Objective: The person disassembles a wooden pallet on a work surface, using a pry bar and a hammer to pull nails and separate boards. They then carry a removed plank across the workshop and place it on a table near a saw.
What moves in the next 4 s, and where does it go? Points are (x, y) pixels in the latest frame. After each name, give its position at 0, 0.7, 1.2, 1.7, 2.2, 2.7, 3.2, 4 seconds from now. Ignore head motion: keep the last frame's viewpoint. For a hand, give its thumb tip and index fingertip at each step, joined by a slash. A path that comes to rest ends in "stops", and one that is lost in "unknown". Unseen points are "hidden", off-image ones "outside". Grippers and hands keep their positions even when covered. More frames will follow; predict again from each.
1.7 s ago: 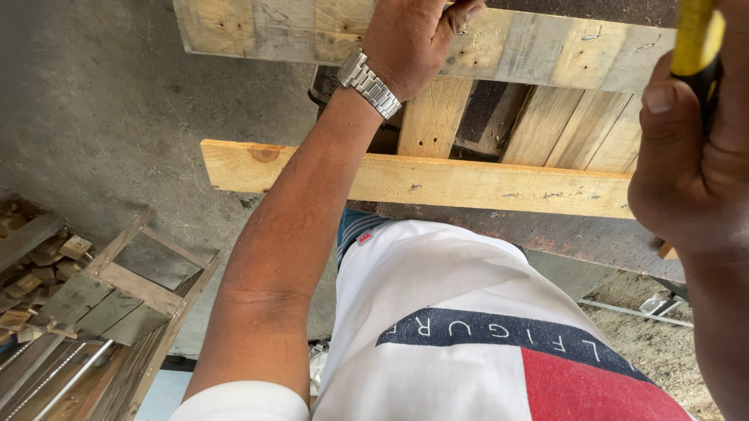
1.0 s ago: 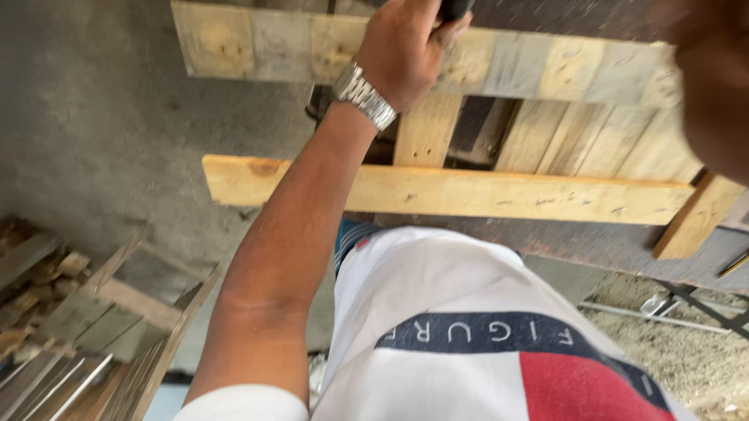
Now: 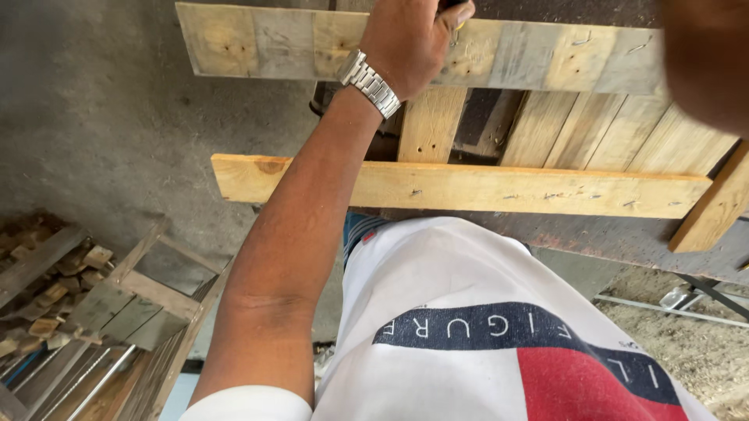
claw hammer with yellow and black handle: outside outside outside (622, 9) (568, 6) (567, 4) (626, 39) (597, 76)
yellow and black screwdriver: (452, 5) outside outside outside outside outside hidden hidden
right hand: (622, 8)/outside outside outside (593, 12)/outside (562, 25)/outside (561, 22)/(563, 4) (613, 46)/(611, 18) (583, 105)/(604, 34)

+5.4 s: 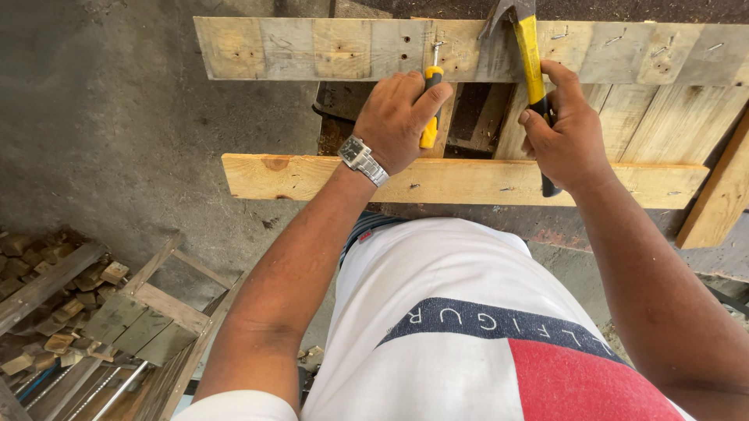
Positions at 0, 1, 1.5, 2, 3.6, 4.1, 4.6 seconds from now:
claw hammer with yellow and black handle: (535, 88) (517, 189) (503, 203) (485, 216) (493, 205) (433, 90) (457, 98)
yellow and black screwdriver: (432, 91) (437, 99) (434, 110) (435, 114) hidden hidden outside
left hand: (433, 107)/(446, 86) (436, 96)/(450, 91) (433, 101)/(443, 100) (435, 101)/(446, 94) (397, 59)/(379, 61) unknown
right hand: (525, 114)/(541, 64) (507, 203)/(516, 186) (496, 213)/(505, 199) (471, 226)/(485, 212) (484, 233)/(492, 203) (443, 133)/(450, 74) (460, 130)/(470, 117)

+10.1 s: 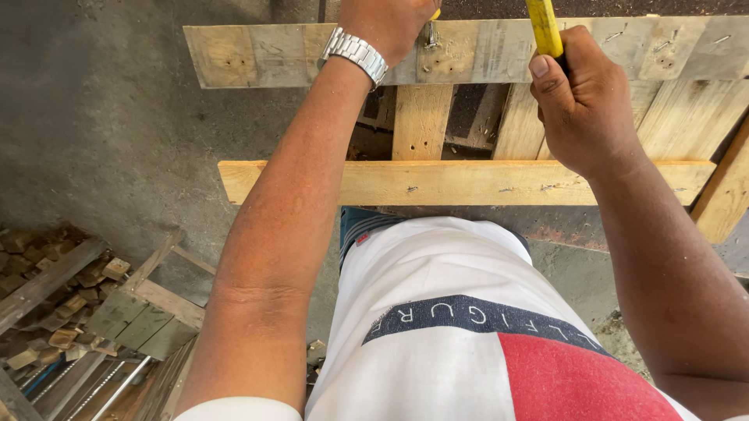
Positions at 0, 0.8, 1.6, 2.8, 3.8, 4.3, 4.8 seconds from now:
claw hammer with yellow and black handle: (547, 35) outside (545, 204) (469, 265) (485, 167) (487, 120) hidden
yellow and black screwdriver: (433, 14) outside (388, 139) (398, 183) (395, 162) (398, 154) (401, 156)
left hand: outside/(422, 0) outside (384, 153)/(388, 119) (411, 190)/(392, 160) (416, 171)/(386, 149) (417, 163)/(395, 158) (418, 164)/(401, 156)
right hand: (539, 59)/(549, 78) (499, 21)/(523, 38) (538, 224)/(537, 235) (461, 281)/(465, 288) (495, 195)/(501, 191) (505, 148)/(521, 152) (472, 121)/(486, 113)

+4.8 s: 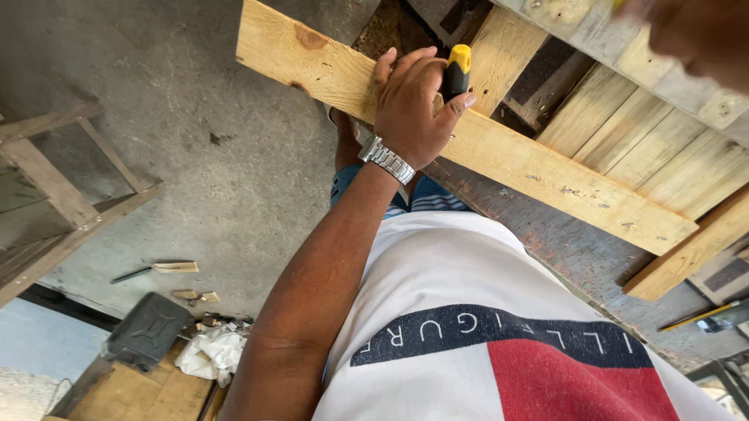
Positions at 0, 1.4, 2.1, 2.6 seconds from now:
claw hammer with yellow and black handle: hidden (573, 120) (517, 205) (456, 217)
yellow and black screwdriver: (455, 80) (444, 60) (439, 83) (408, 74)
left hand: (471, 95)/(453, 81) (452, 78)/(435, 36) (443, 103)/(447, 77) (393, 104)/(423, 56)
right hand: (597, 36)/(603, 41) (563, 157)/(560, 144) (495, 237)/(516, 207) (450, 268)/(458, 228)

